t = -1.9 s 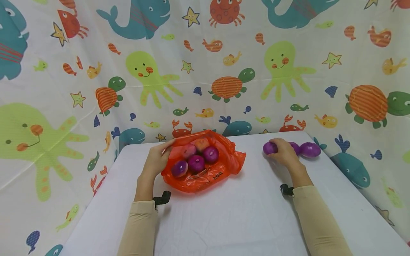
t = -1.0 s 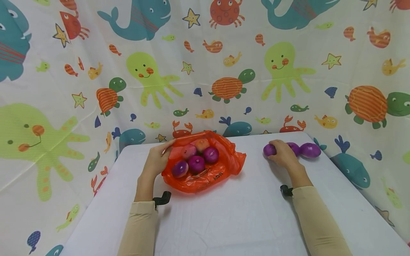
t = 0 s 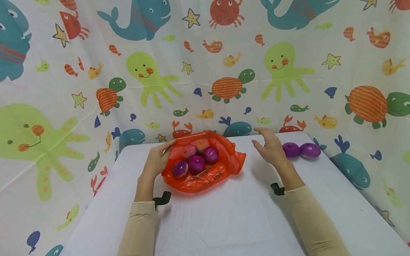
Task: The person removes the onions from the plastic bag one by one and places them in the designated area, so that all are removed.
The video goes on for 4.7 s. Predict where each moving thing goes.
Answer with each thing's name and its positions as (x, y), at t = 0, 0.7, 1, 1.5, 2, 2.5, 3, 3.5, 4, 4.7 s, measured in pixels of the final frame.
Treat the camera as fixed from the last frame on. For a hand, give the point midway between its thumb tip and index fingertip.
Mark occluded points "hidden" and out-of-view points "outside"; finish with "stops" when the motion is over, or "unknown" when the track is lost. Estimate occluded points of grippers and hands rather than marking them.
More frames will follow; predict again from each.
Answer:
right hand: (251, 135) (232, 140) (225, 143) (216, 148) (205, 155) stops

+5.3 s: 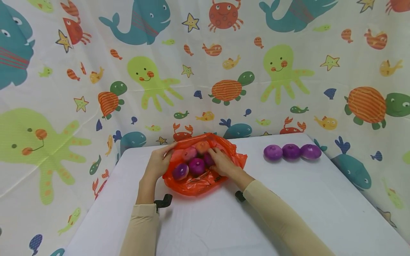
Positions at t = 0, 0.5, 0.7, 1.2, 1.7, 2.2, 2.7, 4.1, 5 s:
purple onion: (209, 159) (209, 158) (210, 158) (210, 161) (212, 154) (217, 149) (226, 142) (245, 138) (252, 138)
right hand: (204, 160) (204, 158) (205, 158) (203, 162) (206, 156) (211, 151) (221, 143) (239, 139) (246, 138)

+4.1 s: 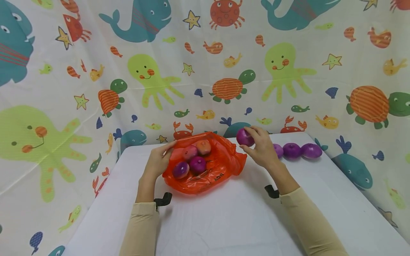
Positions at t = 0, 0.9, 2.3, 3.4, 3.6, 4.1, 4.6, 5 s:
purple onion: (245, 137) (252, 137) (256, 144) (254, 148) (254, 149) stops
right hand: (239, 138) (246, 137) (250, 144) (249, 149) (249, 150) stops

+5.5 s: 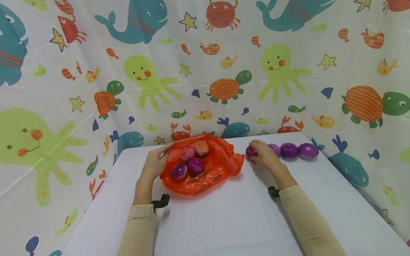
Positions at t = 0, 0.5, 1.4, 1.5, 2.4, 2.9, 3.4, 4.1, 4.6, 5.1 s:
right hand: (247, 151) (244, 142) (228, 141) (227, 142) (218, 147) (212, 151) (203, 157) (196, 163) (195, 163) (193, 164)

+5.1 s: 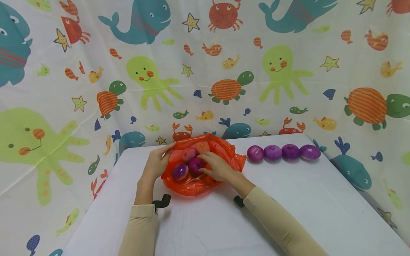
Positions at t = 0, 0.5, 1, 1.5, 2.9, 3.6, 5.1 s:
purple onion: (196, 166) (196, 167) (196, 168) (195, 168) (199, 165) (204, 162) (214, 151)
right hand: (194, 165) (191, 168) (190, 170) (190, 170) (194, 166) (198, 162) (208, 152)

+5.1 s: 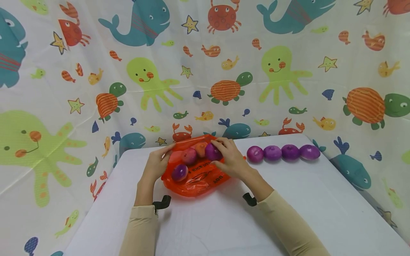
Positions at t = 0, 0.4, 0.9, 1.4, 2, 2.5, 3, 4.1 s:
purple onion: (213, 151) (220, 147) (228, 142) (236, 139) (247, 138) (253, 138) (266, 139) (297, 142)
right hand: (207, 153) (214, 148) (222, 143) (231, 140) (241, 139) (248, 137) (261, 139) (292, 141)

